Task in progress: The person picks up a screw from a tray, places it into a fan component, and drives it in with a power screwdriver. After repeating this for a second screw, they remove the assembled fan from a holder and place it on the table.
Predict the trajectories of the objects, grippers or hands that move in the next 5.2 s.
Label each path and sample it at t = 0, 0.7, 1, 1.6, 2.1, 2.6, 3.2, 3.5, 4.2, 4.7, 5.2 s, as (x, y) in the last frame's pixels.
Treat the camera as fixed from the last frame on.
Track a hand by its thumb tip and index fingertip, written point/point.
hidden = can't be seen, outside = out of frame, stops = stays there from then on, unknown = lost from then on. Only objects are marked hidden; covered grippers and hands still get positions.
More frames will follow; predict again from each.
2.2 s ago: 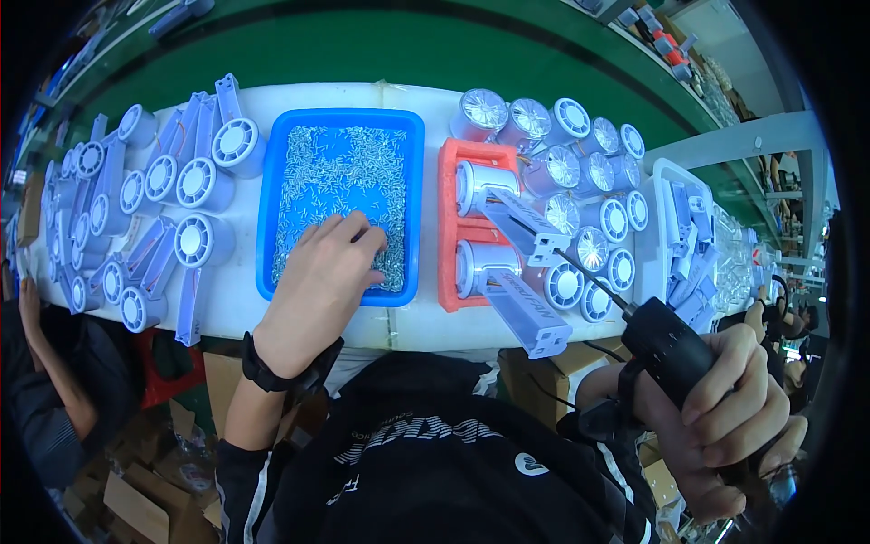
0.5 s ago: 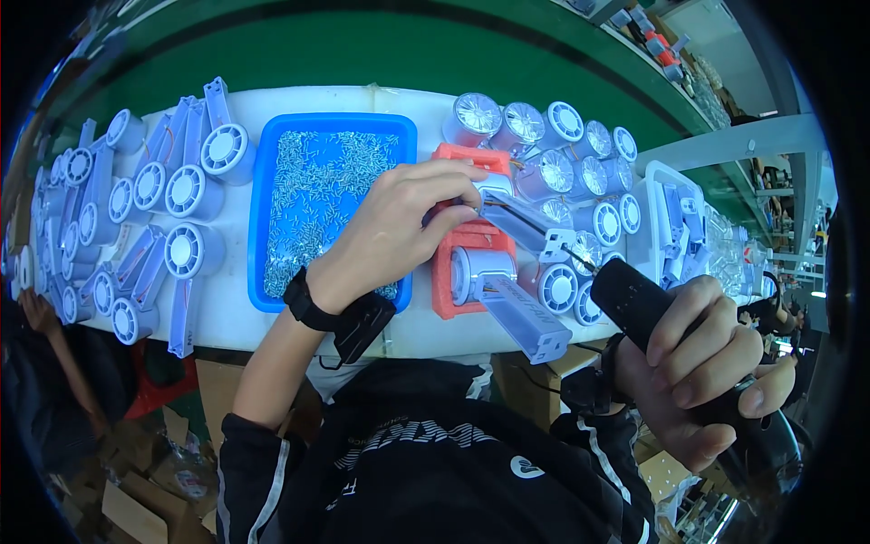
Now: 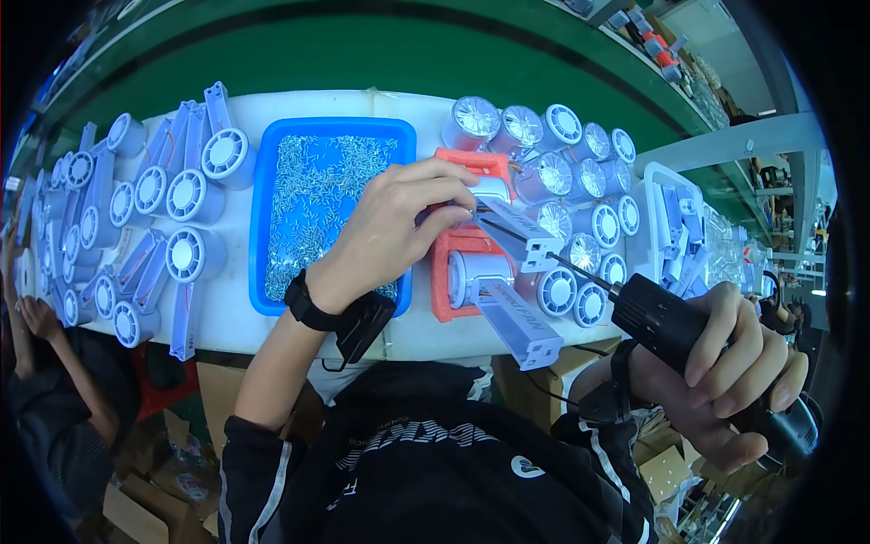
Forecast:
black power screwdriver: (693, 347) (690, 346) (689, 348) (691, 350) (690, 352) (684, 366) (669, 351) (668, 338) (705, 346) (705, 350) (706, 343)
left hand: (456, 216)/(461, 209) (458, 213)/(465, 206) (456, 214)/(465, 206) (459, 215)/(466, 209) (459, 221)/(465, 214) (451, 215)/(447, 215) (454, 206)/(447, 196) (464, 213)/(460, 197) (459, 225)/(460, 205) (452, 235)/(459, 217) (442, 245)/(457, 225)
right hand: (739, 465)/(774, 400) (733, 466)/(765, 401) (736, 472)/(766, 408) (739, 473)/(768, 410) (735, 470)/(763, 410) (721, 490)/(757, 430) (692, 489)/(748, 424) (703, 480)/(754, 407) (744, 470)/(784, 396) (747, 468)/(782, 393) (755, 459)/(784, 383)

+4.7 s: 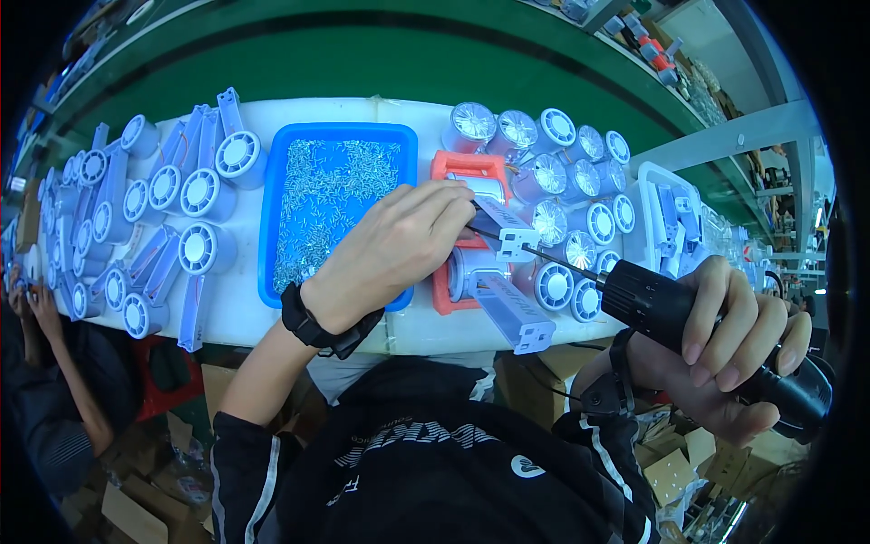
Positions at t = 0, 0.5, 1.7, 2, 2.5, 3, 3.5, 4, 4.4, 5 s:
black power screwdriver: (696, 329) (697, 323) (691, 326) (672, 344) (653, 353) (651, 353) (650, 357) (643, 360) (678, 360) (711, 436)
lavender fan with handle: (492, 215) (492, 215) (492, 215) (492, 215) (492, 215) (492, 215) (492, 215) (492, 215) (492, 215) (520, 229)
lavender fan with handle: (495, 292) (495, 292) (495, 292) (495, 292) (495, 292) (495, 292) (495, 292) (495, 292) (495, 292) (520, 283)
left hand: (452, 233)/(458, 215) (443, 242)/(456, 223) (448, 243)/(459, 224) (467, 229)/(486, 193) unknown
right hand: (748, 445)/(778, 366) (757, 437)/(780, 358) (749, 438)/(773, 359) (696, 477)/(750, 393) (647, 492)/(727, 417) (644, 492)/(721, 416) (639, 489)/(719, 418) (622, 481)/(686, 419) (684, 486)/(743, 421) (722, 465)/(738, 436)

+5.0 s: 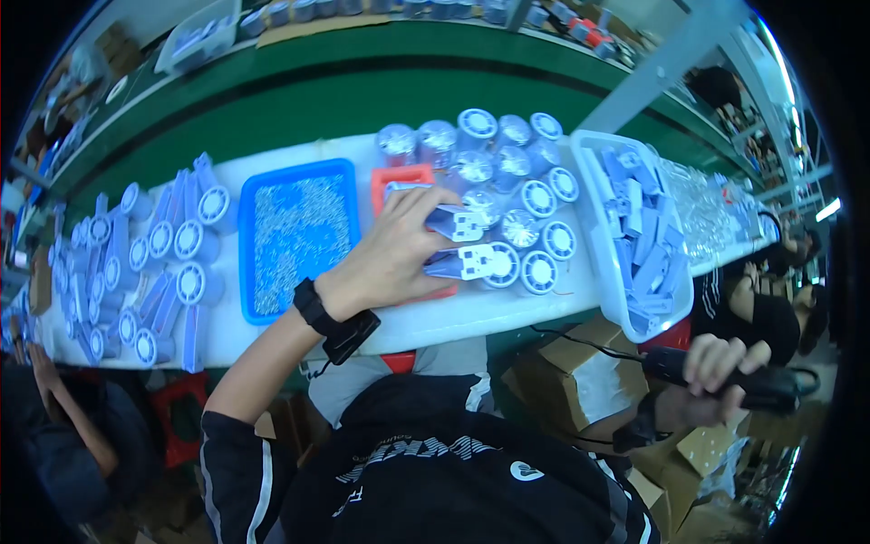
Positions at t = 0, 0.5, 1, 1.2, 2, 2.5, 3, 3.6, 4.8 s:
black power screwdriver: (714, 377) (683, 384) (706, 390) (668, 353) (571, 341) (569, 313) (579, 314) (578, 278) (592, 267)
lavender fan with handle: (443, 218) (328, 70) (267, 103) (281, 99) (160, 117) stops
lavender fan with handle: (453, 264) (324, 89) (272, 116) (286, 113) (168, 136) stops
round lavender fan head: (396, 144) (396, 144) (396, 144) (396, 144) (385, 144) (402, 190) (392, 193) (416, 209) (409, 204)
left hand: (445, 282)/(467, 247) (311, 134)/(311, 99) (251, 146)/(252, 115) (286, 105)/(294, 85) (385, 166)/(374, 124) (400, 207)/(398, 153) (405, 197)/(391, 160) (416, 233)/(425, 184) (406, 234)/(400, 187)
right hand: (735, 405)/(747, 370) (634, 382)/(673, 370) (647, 398)/(688, 387) (619, 373)/(655, 348) (544, 326)/(574, 308) (541, 308)/(579, 280) (552, 367)/(592, 332) (572, 314)/(581, 302) (512, 302)/(542, 259)

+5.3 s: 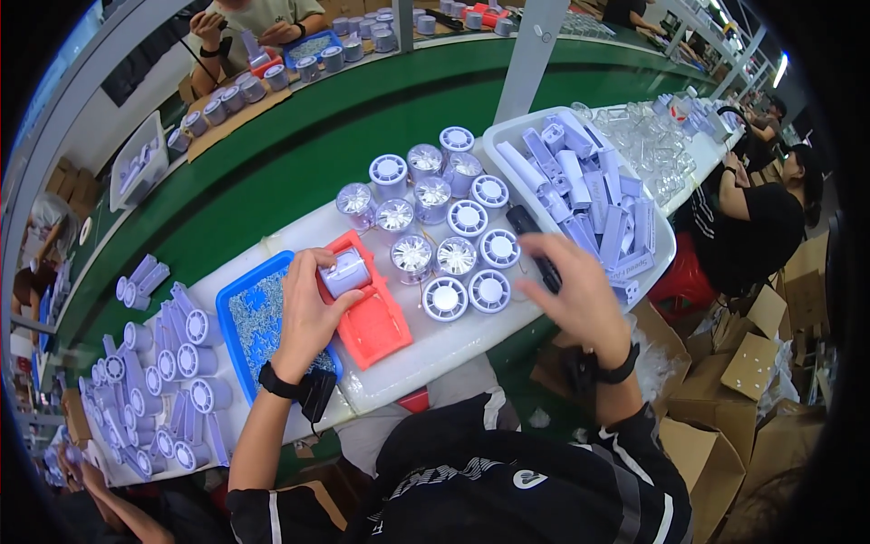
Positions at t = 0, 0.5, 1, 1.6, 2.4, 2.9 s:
round lavender fan head: (457, 144) (457, 144) (450, 127) (408, 380) (364, 324) (371, 322)
left hand: (354, 292)/(330, 264) (324, 317)/(302, 273) (290, 347)/(261, 312) (411, 397)/(402, 332) (386, 339)/(353, 308) (393, 340)/(368, 299)
right hand: (521, 289)/(523, 244) (468, 150)/(462, 118) (451, 133)/(459, 108) (402, 371)/(372, 340) (566, 213)/(574, 207) (578, 228)/(578, 206)

